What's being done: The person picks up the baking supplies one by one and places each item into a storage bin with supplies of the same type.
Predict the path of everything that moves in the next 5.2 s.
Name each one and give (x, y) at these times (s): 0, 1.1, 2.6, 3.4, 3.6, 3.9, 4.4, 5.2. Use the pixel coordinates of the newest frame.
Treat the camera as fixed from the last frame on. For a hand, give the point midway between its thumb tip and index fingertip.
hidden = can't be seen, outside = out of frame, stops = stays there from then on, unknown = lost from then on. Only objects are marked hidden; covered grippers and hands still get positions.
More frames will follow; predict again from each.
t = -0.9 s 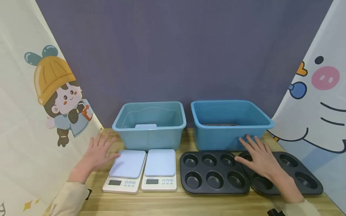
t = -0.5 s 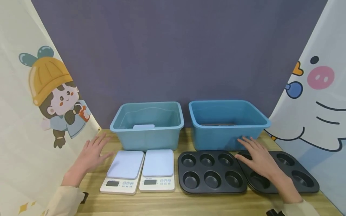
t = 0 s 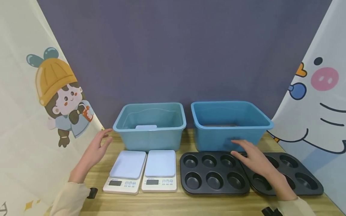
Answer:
left hand: (111, 135) (120, 121) (120, 123) stops
right hand: (234, 148) (217, 148) (191, 146) (181, 149) (178, 150) (175, 151) (172, 153) (173, 160)

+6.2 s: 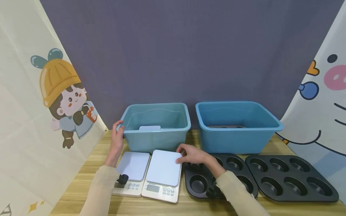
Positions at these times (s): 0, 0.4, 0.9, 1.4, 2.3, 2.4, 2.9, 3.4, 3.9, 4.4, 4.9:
white digital kitchen scale: (163, 174) (164, 174) (164, 174) (167, 165) (166, 135) (166, 133) (166, 123) (163, 113) (163, 105) (165, 103) (167, 110)
right hand: (178, 159) (177, 157) (175, 155) (178, 144) (181, 114) (181, 112) (180, 103) (179, 94) (178, 87) (181, 87) (179, 95)

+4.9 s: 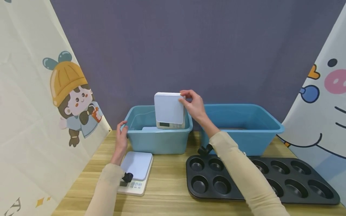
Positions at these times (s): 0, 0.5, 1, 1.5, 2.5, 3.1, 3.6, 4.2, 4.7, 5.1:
white digital kitchen scale: (170, 111) (168, 122) (168, 125) (172, 125) stops
right hand: (181, 97) (178, 108) (175, 115) (180, 115) (180, 116) (180, 118) (176, 122) (171, 127) (165, 136) (160, 142)

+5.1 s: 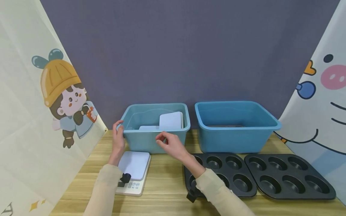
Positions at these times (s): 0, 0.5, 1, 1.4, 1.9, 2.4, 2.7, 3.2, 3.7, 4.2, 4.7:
white digital kitchen scale: (132, 173) (132, 173) (132, 173) (132, 173) (132, 173) (131, 173) (131, 174) (134, 175) (137, 176) (142, 172) (147, 172)
right hand: (157, 141) (154, 149) (151, 156) (148, 158) (146, 159) (146, 162) (146, 162) (150, 166) (155, 166) (159, 163) (163, 160)

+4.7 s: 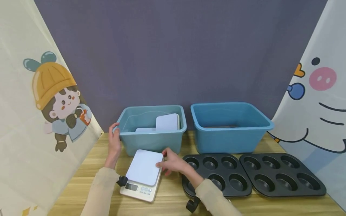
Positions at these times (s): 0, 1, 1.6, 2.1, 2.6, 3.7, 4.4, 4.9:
white digital kitchen scale: (143, 174) (147, 169) (152, 158) (154, 140) (159, 116) (164, 110) (162, 124) (155, 125)
right hand: (160, 162) (164, 154) (168, 144) (173, 127) (179, 106) (178, 99) (173, 114) (189, 115)

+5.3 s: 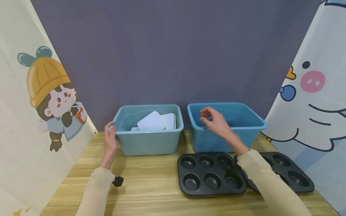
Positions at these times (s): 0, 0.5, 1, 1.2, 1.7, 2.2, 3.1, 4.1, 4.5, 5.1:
left hand: (113, 125) (113, 125) (113, 125) (113, 126) (113, 126) (114, 125) (116, 124) (162, 151) (175, 157) (183, 160)
right hand: (202, 116) (219, 118) (237, 119) (246, 118) (261, 120) (262, 121) (265, 121) stops

